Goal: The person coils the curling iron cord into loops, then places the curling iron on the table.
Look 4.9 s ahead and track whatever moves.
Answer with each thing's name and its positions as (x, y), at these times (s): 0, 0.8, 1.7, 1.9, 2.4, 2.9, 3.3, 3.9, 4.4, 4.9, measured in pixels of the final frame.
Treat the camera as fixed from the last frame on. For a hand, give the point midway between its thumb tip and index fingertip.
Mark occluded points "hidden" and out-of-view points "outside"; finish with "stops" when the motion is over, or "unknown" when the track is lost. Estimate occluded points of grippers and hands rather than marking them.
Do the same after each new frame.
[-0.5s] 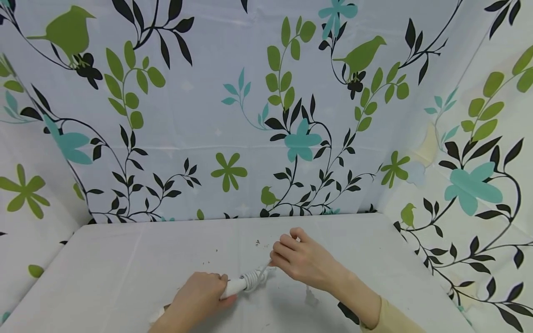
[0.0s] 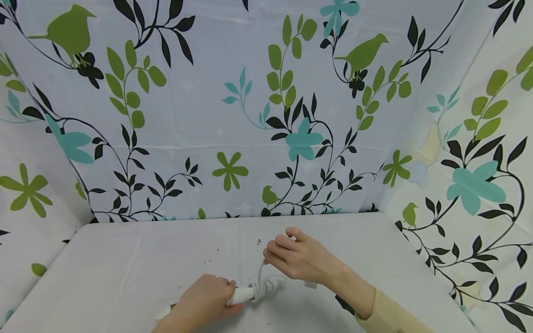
white corded curling iron: (235, 296) (247, 315) (236, 278) (234, 273) (227, 263) (219, 250) (218, 253) (227, 267) (232, 275) (236, 283)
left hand: (231, 298) (244, 314) (239, 281) (236, 275) (229, 262) (221, 251) (221, 255) (225, 273) (230, 279) (236, 284)
right hand: (263, 253) (261, 254) (259, 266) (257, 267) (264, 262) (272, 264) (269, 279) (266, 284) (261, 275) (269, 262)

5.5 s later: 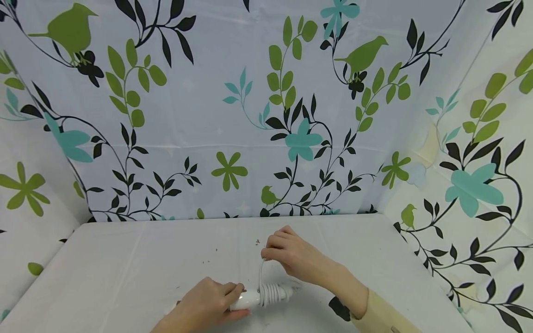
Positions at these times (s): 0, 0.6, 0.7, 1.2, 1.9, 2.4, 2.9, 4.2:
white corded curling iron: (243, 300) (245, 301) (245, 299) (242, 288) (240, 276) (242, 277) (244, 282) (245, 283)
left hand: (242, 302) (246, 302) (245, 301) (243, 289) (242, 280) (241, 278) (243, 284) (245, 287)
right hand: (264, 256) (261, 266) (260, 268) (260, 271) (254, 286) (252, 294) (255, 301) (263, 301)

